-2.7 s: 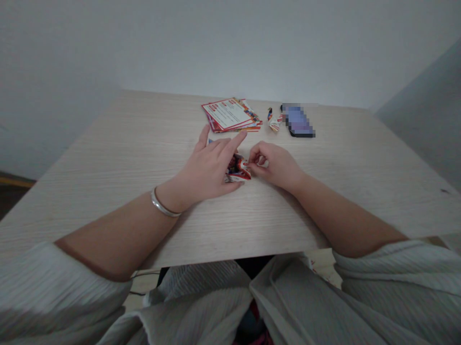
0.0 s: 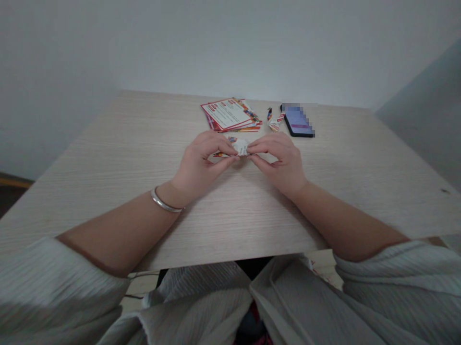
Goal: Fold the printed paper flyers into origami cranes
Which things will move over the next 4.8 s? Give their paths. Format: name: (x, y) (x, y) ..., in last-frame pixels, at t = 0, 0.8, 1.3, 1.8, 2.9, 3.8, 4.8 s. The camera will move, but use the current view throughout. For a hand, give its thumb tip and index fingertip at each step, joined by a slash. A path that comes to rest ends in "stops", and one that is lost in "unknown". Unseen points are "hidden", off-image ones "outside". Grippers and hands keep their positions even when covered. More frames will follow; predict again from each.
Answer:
creased colorful printed paper flyer: (238, 149) (240, 150) (240, 151) (241, 162) (241, 158) (234, 140) (249, 154)
left hand: (240, 155)/(234, 157) (239, 159)/(238, 161) (237, 158)/(232, 163) (238, 162)/(230, 169) (232, 159)/(227, 165) (221, 149)/(226, 155) (244, 187)/(254, 171)
right hand: (248, 154)/(245, 156) (241, 159)/(244, 163) (243, 159)/(244, 162) (244, 163)/(244, 166) (254, 159)/(250, 159) (255, 151)/(256, 133) (257, 143)/(255, 126)

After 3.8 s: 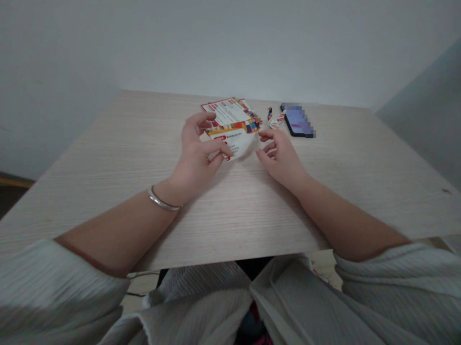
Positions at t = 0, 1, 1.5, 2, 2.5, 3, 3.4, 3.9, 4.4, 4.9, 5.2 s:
creased colorful printed paper flyer: (235, 140) (249, 154) (245, 158) (242, 155) (239, 159) (238, 164) (237, 163) (234, 165) (235, 158) (235, 150) (236, 152)
left hand: (222, 149)/(227, 156) (244, 188)/(255, 171) (244, 189)/(241, 179) (242, 182)/(244, 174) (249, 185)/(240, 131) (253, 191)/(241, 130) (252, 183)/(242, 128) (251, 182)/(236, 125) (240, 167)/(238, 125) (239, 161)/(236, 129) (241, 162)/(235, 149)
right hand: (256, 151)/(256, 133) (258, 143)/(256, 126) (250, 157)/(251, 134) (251, 158)/(255, 140) (250, 152)/(260, 152) (247, 156)/(252, 156) (252, 155)/(256, 152) (244, 170)/(245, 167) (247, 164)/(248, 163) (246, 156)/(252, 152) (242, 161)/(244, 155)

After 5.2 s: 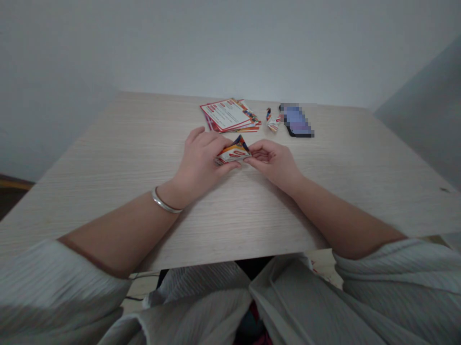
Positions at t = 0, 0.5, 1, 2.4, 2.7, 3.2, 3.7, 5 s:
left hand: (241, 163)/(234, 150) (242, 162)/(236, 163) (240, 159)/(234, 159) (238, 163)/(231, 169) (237, 163)/(231, 170) (235, 161)/(229, 168) (233, 159)/(226, 165) (223, 150)/(225, 150)
right hand: (241, 162)/(243, 156) (244, 159)/(240, 157) (242, 158)/(242, 158) (244, 162)/(243, 164) (245, 161)/(244, 165) (249, 160)/(248, 162) (255, 153)/(251, 152) (255, 151)/(253, 141)

